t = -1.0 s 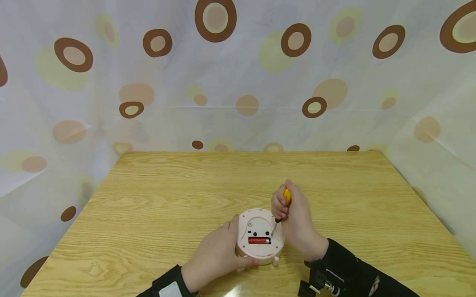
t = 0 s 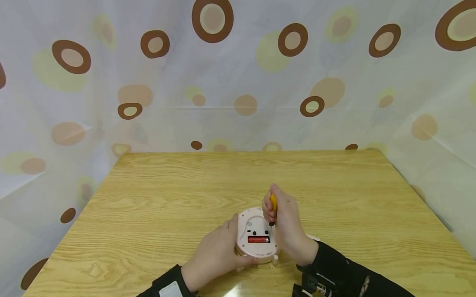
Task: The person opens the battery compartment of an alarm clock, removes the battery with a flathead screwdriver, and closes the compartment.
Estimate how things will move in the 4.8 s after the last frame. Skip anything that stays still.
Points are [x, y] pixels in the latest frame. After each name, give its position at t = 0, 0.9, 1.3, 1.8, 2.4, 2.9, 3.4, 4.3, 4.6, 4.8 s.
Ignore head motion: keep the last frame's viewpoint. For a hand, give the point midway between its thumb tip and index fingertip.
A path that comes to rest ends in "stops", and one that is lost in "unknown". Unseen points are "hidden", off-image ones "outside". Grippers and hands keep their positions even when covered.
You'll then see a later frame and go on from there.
yellow-handled flathead screwdriver: [272, 218] [272, 220] [282, 219] [286, 217] [287, 217] [287, 215] [286, 213] [273, 220] stops
right hand: [275, 195] [276, 198] [295, 196] [301, 195] [303, 196] [304, 193] [303, 190] [291, 195] stops

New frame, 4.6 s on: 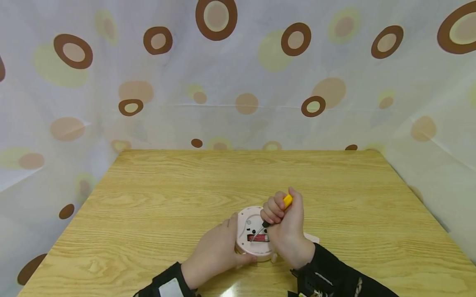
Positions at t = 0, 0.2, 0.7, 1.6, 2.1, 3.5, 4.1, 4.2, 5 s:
yellow-handled flathead screwdriver: [271, 219] [272, 218] [274, 218] [280, 218] [281, 216] [332, 201] [349, 211] stops
right hand: [289, 195] [289, 195] [291, 195] [289, 195] [287, 194] [333, 179] [345, 183] stops

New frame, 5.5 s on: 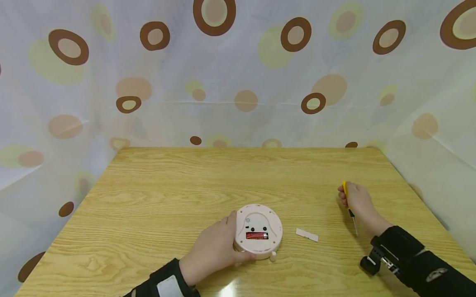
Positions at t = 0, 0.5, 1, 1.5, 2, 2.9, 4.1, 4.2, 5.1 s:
yellow-handled flathead screwdriver: [350, 209] [349, 211] [347, 214] [348, 215] [347, 216] [346, 215] [345, 215] [338, 216] [338, 216]
right hand: [344, 185] [341, 189] [337, 193] [338, 201] [339, 196] [342, 195] [338, 196] [335, 194] [288, 205]

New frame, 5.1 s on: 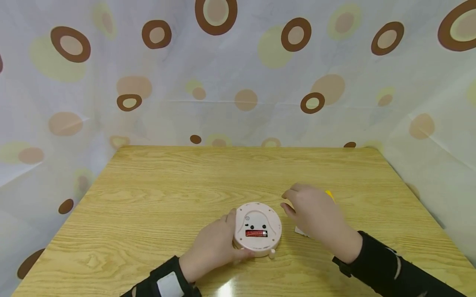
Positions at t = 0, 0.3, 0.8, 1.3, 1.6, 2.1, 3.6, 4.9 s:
right hand: [288, 202] [276, 215] [271, 229] [268, 236] [271, 238] [271, 236] [267, 230] [268, 235]

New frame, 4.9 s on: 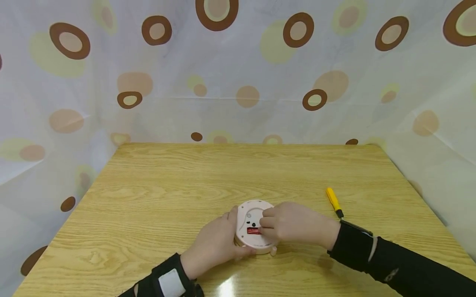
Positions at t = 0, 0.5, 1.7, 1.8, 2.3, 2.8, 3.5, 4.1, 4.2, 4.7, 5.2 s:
right hand: [269, 233] [270, 237] [261, 232] [260, 235] [260, 238] [260, 233] [264, 235] [268, 239] [269, 239] [269, 214] [290, 197]

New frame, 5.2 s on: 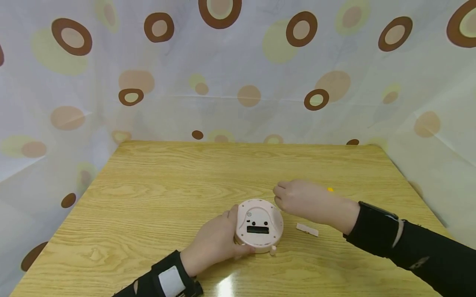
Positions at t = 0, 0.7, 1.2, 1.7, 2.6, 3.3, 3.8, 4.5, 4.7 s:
right hand: [290, 197] [319, 190] [326, 195] [321, 200] [321, 204] stops

